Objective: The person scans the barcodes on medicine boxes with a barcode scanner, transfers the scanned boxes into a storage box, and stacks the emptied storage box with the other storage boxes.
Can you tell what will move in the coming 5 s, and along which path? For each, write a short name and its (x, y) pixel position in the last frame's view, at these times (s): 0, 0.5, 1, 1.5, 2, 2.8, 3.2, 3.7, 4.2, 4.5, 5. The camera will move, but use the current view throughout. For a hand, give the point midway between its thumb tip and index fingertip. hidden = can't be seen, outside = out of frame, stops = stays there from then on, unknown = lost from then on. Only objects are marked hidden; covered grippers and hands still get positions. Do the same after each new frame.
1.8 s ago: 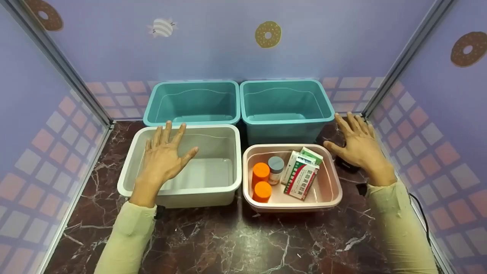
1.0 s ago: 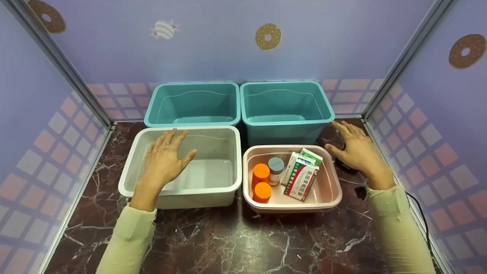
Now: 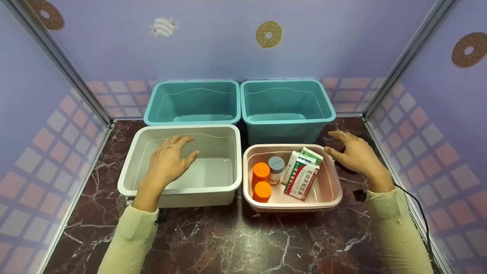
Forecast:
left hand: (194, 142) (196, 144) (199, 146) (204, 150) (210, 155) (218, 162) (221, 166) (229, 172) (236, 177) (240, 181) (250, 188)
right hand: (324, 138) (322, 142) (321, 145) (319, 149) (319, 153) (318, 157) (318, 159) (319, 160) stops

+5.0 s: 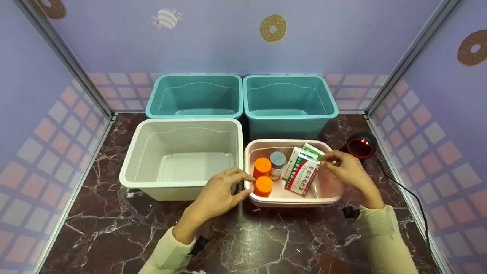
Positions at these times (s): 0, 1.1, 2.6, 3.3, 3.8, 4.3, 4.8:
white medicine box with red and green stripes: (302, 175) (302, 175) (301, 178) (302, 178) (304, 178) (307, 174) (314, 166)
left hand: (251, 183) (264, 197) stops
right hand: (318, 159) (317, 160) (312, 168) (310, 170) (311, 168) (312, 161) (319, 153)

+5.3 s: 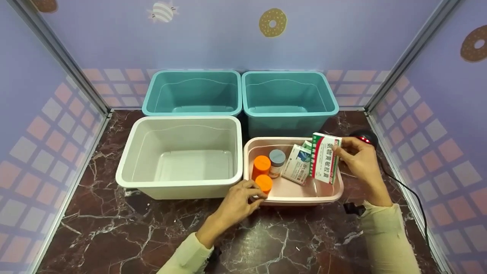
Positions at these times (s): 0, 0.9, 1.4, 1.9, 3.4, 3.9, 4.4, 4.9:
white medicine box with red and green stripes: (325, 158) (347, 154) (353, 154) (359, 157) (352, 170) (352, 174) (351, 175) (353, 170)
right hand: (331, 142) (354, 135) (362, 136) (366, 138) (358, 151) (357, 155) (356, 156) (359, 151)

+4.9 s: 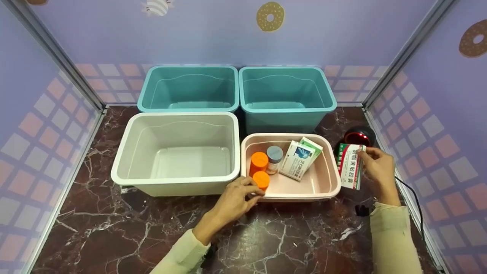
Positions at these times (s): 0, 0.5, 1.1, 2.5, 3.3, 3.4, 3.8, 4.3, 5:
white medicine box with red and green stripes: (351, 166) (353, 158) (353, 148) (344, 114) (341, 98) (339, 97) (334, 90) (325, 86) (314, 87)
right hand: (356, 147) (358, 140) (359, 129) (354, 100) (350, 85) (348, 84) (342, 79) (332, 76) (319, 77)

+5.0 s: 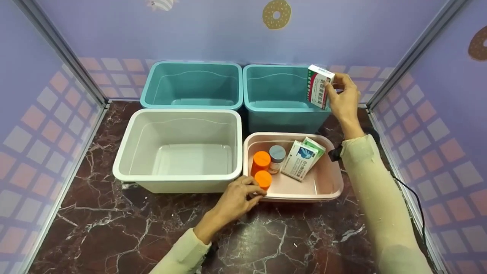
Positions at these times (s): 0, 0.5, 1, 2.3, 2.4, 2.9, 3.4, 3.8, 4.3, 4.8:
white medicine box with red and green stripes: (320, 87) (314, 88) (307, 94) (301, 102) hidden hidden hidden hidden hidden hidden
right hand: (324, 77) (318, 79) (312, 85) (308, 94) (308, 93) (310, 94) (312, 96) (311, 99) (313, 105) (314, 113)

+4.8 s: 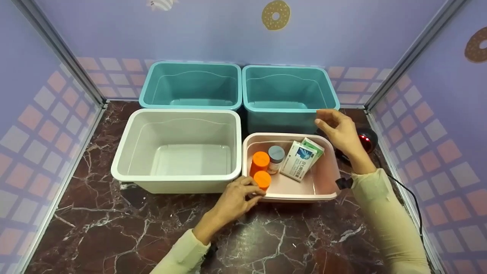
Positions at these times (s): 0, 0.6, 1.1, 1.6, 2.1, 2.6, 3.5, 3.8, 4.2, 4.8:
white medicine box with blue picture: (298, 161) (298, 161) (298, 161) (298, 161) (298, 162) (297, 163) (296, 166) (298, 166) (303, 163) (313, 158)
right hand: (314, 114) (315, 125) (316, 134) (313, 142) (311, 148) (309, 152) (303, 161) (304, 159) (310, 156) (322, 150)

